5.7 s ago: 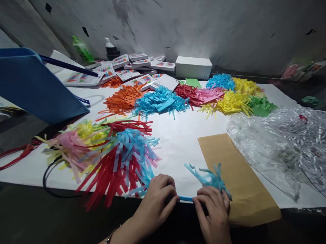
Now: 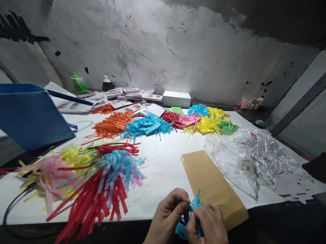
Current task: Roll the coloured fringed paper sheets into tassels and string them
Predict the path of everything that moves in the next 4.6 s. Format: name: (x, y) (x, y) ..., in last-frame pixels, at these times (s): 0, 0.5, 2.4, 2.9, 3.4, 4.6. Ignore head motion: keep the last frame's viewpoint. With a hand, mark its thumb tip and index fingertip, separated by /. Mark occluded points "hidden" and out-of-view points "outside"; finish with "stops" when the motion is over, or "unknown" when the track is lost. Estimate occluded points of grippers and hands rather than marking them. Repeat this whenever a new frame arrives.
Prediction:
blue fringed paper tassel: (190, 216) (186, 221) (186, 221) (179, 233) outside outside
left hand: (189, 202)/(189, 207) (191, 213)/(188, 213) (172, 221)/(174, 222) (168, 228)/(172, 237) (167, 224)/(172, 224) (166, 220)/(167, 227)
right hand: (196, 212)/(190, 218) (195, 219)/(189, 228) unknown

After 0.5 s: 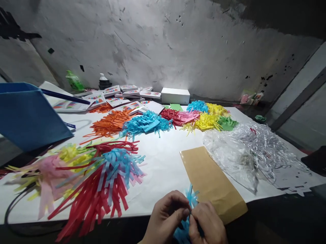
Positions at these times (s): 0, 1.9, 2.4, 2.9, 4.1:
blue fringed paper tassel: (186, 216) (187, 216) (179, 227) (173, 241) (167, 242)
left hand: (189, 209)/(187, 208) (171, 216)/(173, 217) (167, 223)/(171, 232) (165, 220)/(170, 220) (165, 215)/(166, 222)

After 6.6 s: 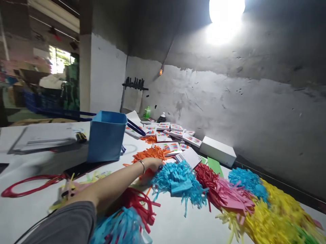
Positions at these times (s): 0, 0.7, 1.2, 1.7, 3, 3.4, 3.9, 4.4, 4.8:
stack of orange fringed paper sheets: (150, 157) (144, 156) outside outside outside outside outside outside outside
left hand: (167, 162)/(167, 160) (156, 143)/(158, 142) outside/(193, 232) outside outside outside outside outside outside

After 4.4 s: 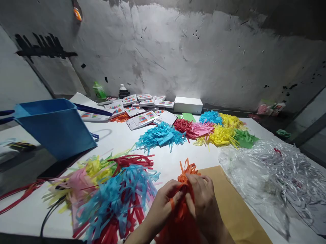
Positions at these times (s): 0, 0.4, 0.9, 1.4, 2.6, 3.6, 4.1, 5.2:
stack of orange fringed paper sheets: (183, 207) (185, 203) (160, 179) (127, 119) (127, 132) stops
orange fringed paper sheet: hidden hidden (204, 178) (209, 173) (200, 214) (193, 204) (196, 202) (196, 198)
left hand: (185, 190)/(187, 193) (181, 188)/(184, 181) (146, 163)/(146, 162) (113, 108)/(111, 107) (203, 191)/(197, 194) (173, 200)/(176, 186) (191, 220)/(195, 220) (188, 188)/(189, 190)
right hand: (192, 190)/(186, 178) (193, 181)/(186, 183) (222, 168)/(219, 166) (212, 162)/(211, 151) (219, 211)/(212, 195) (212, 219)/(203, 207) (212, 222)/(205, 220) (205, 207)/(199, 204)

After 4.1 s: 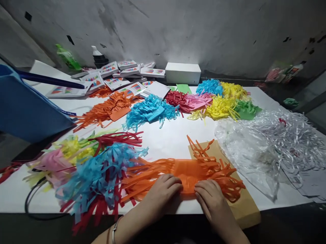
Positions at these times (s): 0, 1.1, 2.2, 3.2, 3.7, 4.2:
left hand: (179, 192)/(184, 191) (178, 163)/(179, 164) (176, 173)/(174, 178) (175, 178)/(173, 183) (179, 180)/(180, 184) (176, 180)/(177, 182)
right hand: (199, 193)/(193, 192) (194, 180)/(188, 177) (192, 179)/(188, 180) (196, 180)/(193, 181) (185, 184)/(184, 187) (197, 182)/(195, 185)

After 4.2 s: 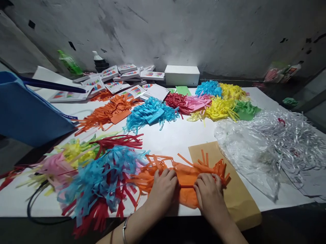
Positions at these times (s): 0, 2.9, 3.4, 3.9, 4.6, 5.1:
orange fringed paper sheet: (186, 184) hidden hidden (252, 209) (221, 216) (222, 219)
left hand: (177, 182)/(177, 184) (248, 145)/(245, 141) (265, 155)/(252, 152) (244, 197)/(236, 191) (217, 204)/(212, 204) (214, 201)/(211, 203)

